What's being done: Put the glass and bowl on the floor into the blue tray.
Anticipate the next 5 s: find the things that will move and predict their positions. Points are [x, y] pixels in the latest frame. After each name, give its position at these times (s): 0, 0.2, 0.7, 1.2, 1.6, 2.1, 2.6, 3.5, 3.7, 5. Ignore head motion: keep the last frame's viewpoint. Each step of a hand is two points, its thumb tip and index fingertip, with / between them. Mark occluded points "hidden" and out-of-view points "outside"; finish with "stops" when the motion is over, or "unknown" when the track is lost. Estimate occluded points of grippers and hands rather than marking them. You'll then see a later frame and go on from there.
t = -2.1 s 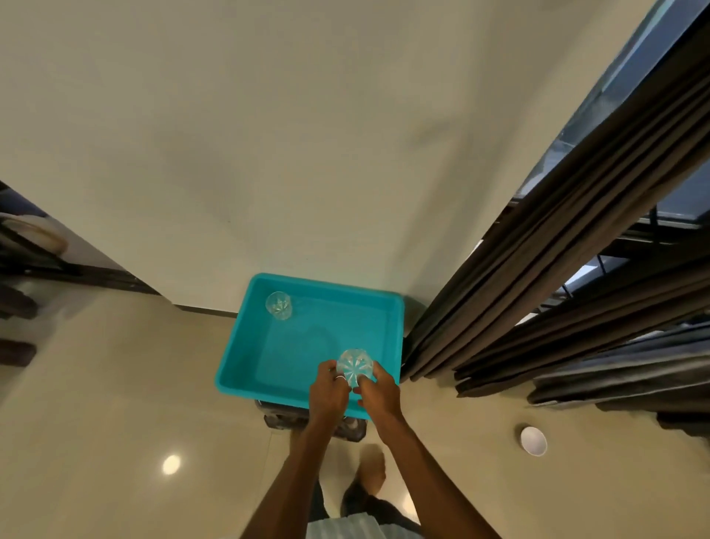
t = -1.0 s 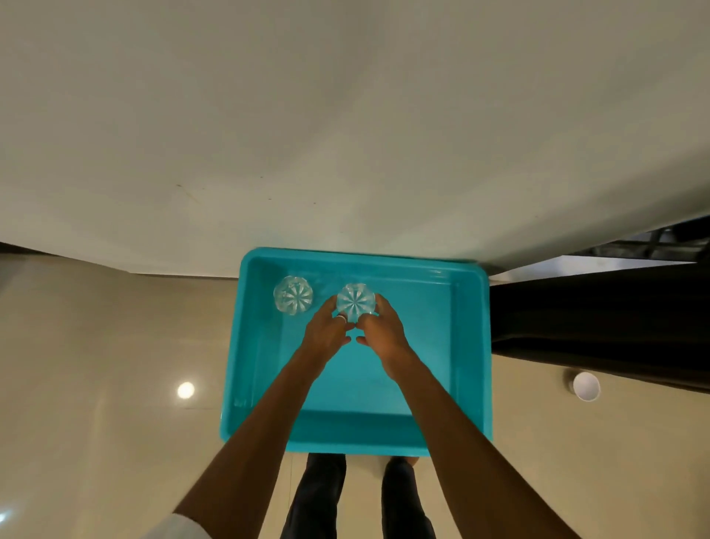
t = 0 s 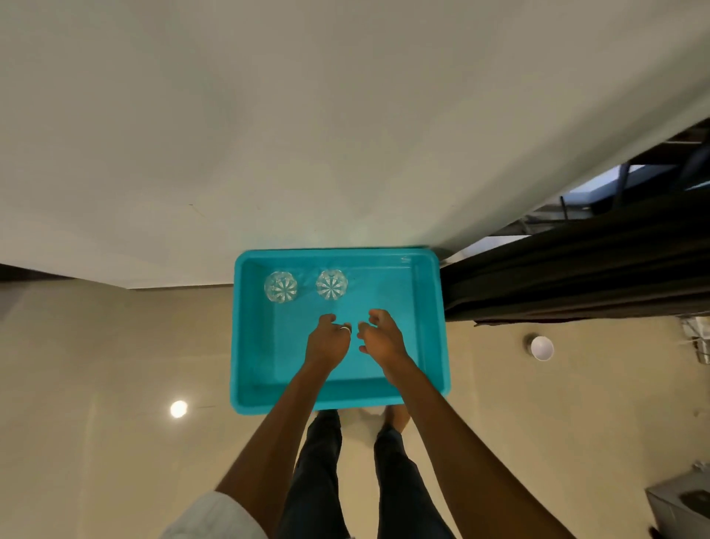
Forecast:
small white bowl: [541, 348] [541, 348] [541, 348] [541, 348] [541, 348] [541, 348] [541, 348] [541, 348] [541, 348] [558, 352]
left hand: [345, 328]/[334, 318] [362, 343]/[351, 332] [453, 393]/[433, 374] [626, 492]/[603, 465] [681, 482]/[654, 454] outside outside outside outside [558, 349]/[549, 344]
right hand: [362, 324]/[370, 312] [377, 343]/[382, 331] [481, 410]/[475, 395] [660, 529]/[643, 510] outside/[688, 503] outside outside outside outside [578, 354]/[570, 355]

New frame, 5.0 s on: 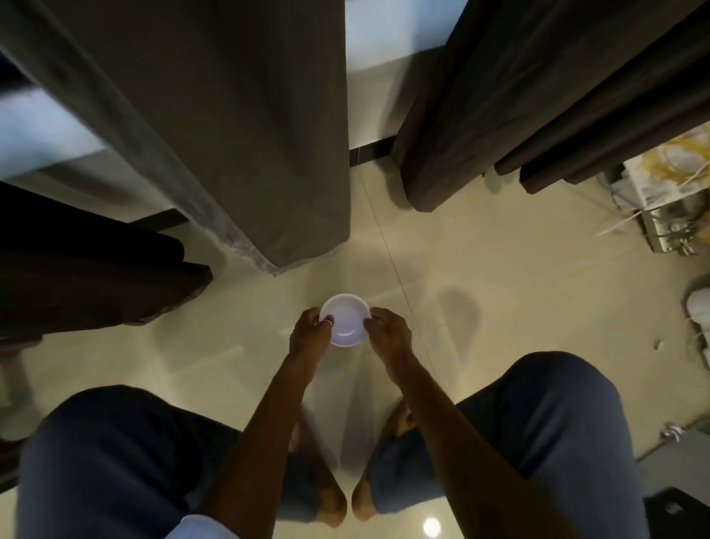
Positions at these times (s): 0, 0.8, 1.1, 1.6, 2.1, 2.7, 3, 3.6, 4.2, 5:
small white bowl: [345, 319] hidden hidden hidden hidden hidden hidden hidden hidden outside

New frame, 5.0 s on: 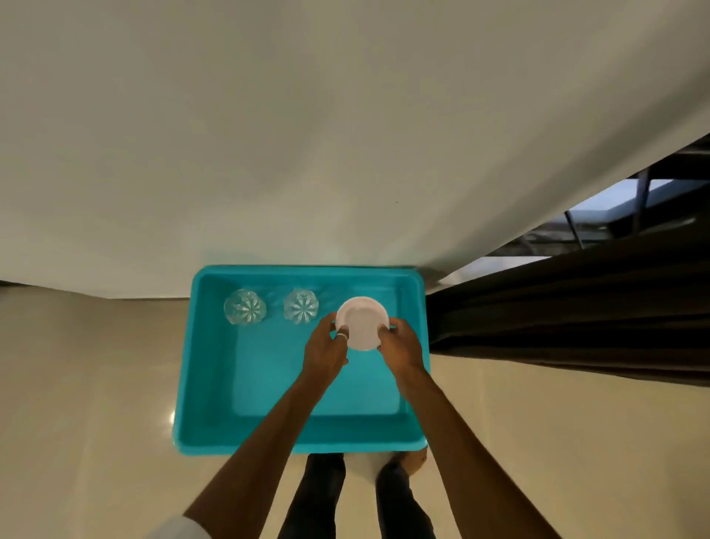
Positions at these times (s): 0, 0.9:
small white bowl: [362, 322] [361, 308]
left hand: [341, 329]/[337, 315] [352, 319]/[344, 300]
right hand: [382, 327]/[382, 324] [373, 318]/[378, 309]

